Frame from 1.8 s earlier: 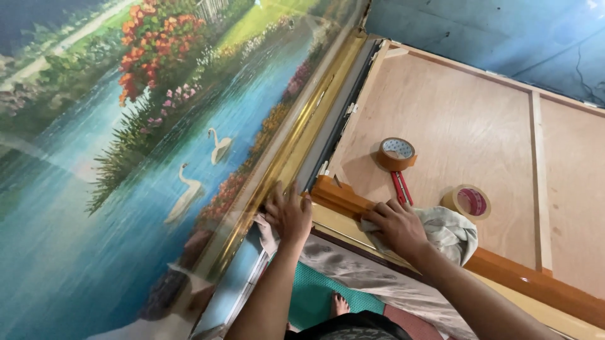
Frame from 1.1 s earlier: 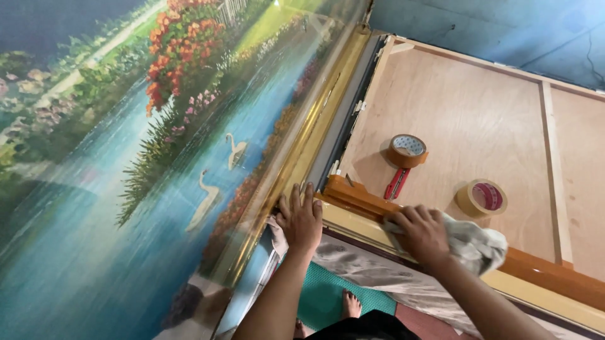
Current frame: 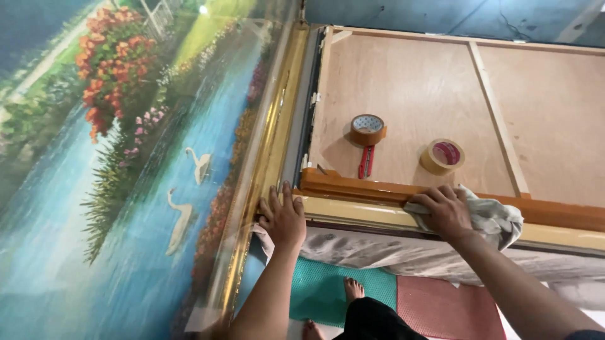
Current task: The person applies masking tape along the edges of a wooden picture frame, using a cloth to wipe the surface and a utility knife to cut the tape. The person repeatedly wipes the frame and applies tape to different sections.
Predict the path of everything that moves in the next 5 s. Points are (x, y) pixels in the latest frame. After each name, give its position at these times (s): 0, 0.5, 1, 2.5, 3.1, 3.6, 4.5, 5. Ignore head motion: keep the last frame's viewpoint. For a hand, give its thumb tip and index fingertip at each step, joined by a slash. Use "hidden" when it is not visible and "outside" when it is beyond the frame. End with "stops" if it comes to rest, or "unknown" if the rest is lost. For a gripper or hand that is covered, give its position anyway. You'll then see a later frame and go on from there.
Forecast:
light grey cloth: (482, 217) (459, 210) outside outside outside outside outside outside
left hand: (297, 200)/(285, 185) (347, 207)/(335, 183) (488, 221)/(474, 192) (589, 236)/(590, 206) outside outside outside outside
right hand: (421, 209)/(412, 199) (388, 204)/(386, 197) (604, 224)/(601, 220) outside outside outside outside outside

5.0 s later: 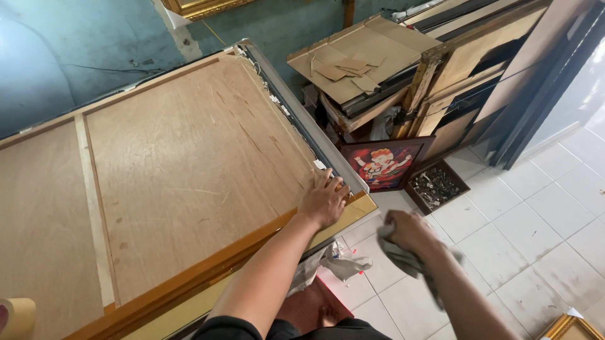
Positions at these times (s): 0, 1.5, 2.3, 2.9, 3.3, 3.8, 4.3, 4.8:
light grey cloth: (406, 257) (369, 229) (282, 283) (259, 295) outside (212, 324) (336, 270) (340, 241)
left hand: (342, 202)/(345, 194) (289, 234)/(288, 207) (184, 300)/(173, 272) outside/(105, 318) outside/(101, 320) outside/(98, 323) (240, 287)/(216, 258) (305, 241)/(284, 213)
right hand: (385, 236)/(386, 224) (337, 220)/(335, 213) (239, 287)/(233, 278) (225, 300)/(219, 288) outside/(145, 327) (175, 335)/(166, 316) (315, 237)/(312, 225) (330, 214)/(323, 185)

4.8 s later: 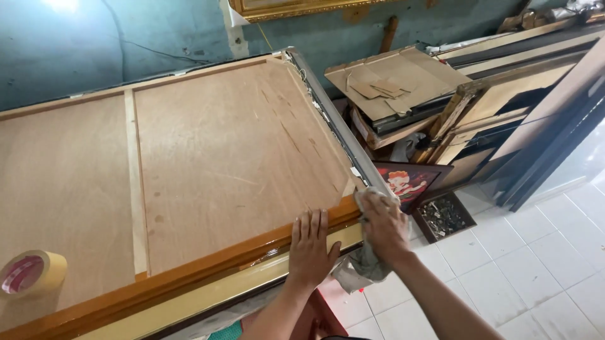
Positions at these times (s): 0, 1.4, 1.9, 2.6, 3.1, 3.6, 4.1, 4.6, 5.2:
light grey cloth: (371, 247) (137, 308) outside outside (119, 314) outside outside outside outside
left hand: (340, 241)/(325, 211) outside outside outside outside outside outside outside outside
right hand: (363, 220)/(360, 191) outside outside outside (121, 333)/outside outside outside outside outside

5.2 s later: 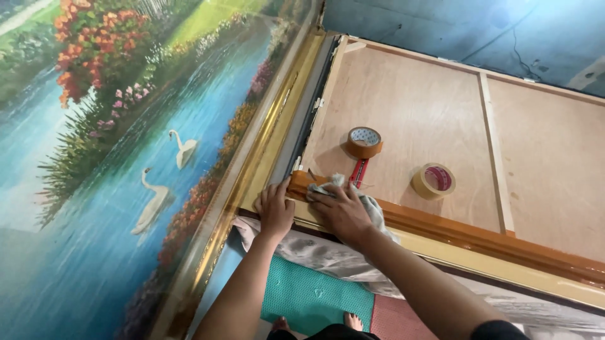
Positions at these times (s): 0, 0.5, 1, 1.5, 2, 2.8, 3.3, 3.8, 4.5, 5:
light grey cloth: (361, 206) (361, 206) (368, 211) (324, 204) (433, 251) outside outside outside outside outside
left hand: (287, 201)/(290, 178) (286, 203)/(287, 178) (288, 210)/(271, 183) (287, 216)/(271, 190) (325, 245)/(313, 212) (494, 302)/(508, 269) (600, 331)/outside outside outside outside
right hand: (319, 214)/(311, 205) (318, 215)/(308, 206) (335, 224)/(319, 210) (285, 216)/(273, 204) (401, 241)/(392, 232) (590, 302)/(584, 278) outside outside outside outside

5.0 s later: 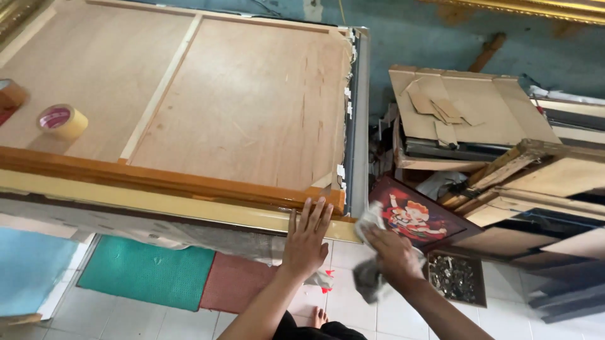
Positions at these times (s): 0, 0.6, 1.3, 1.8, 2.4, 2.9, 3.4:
light grey cloth: (376, 255) (267, 231) (47, 205) outside outside outside outside
brown tape roll: (9, 93) (9, 93) (9, 93) (9, 93) (14, 94) (18, 94) outside
left hand: (327, 243)/(331, 207) (215, 260)/(188, 233) unknown
right hand: (383, 251)/(363, 227) (245, 239)/(218, 223) (29, 204)/(8, 191) outside outside outside outside

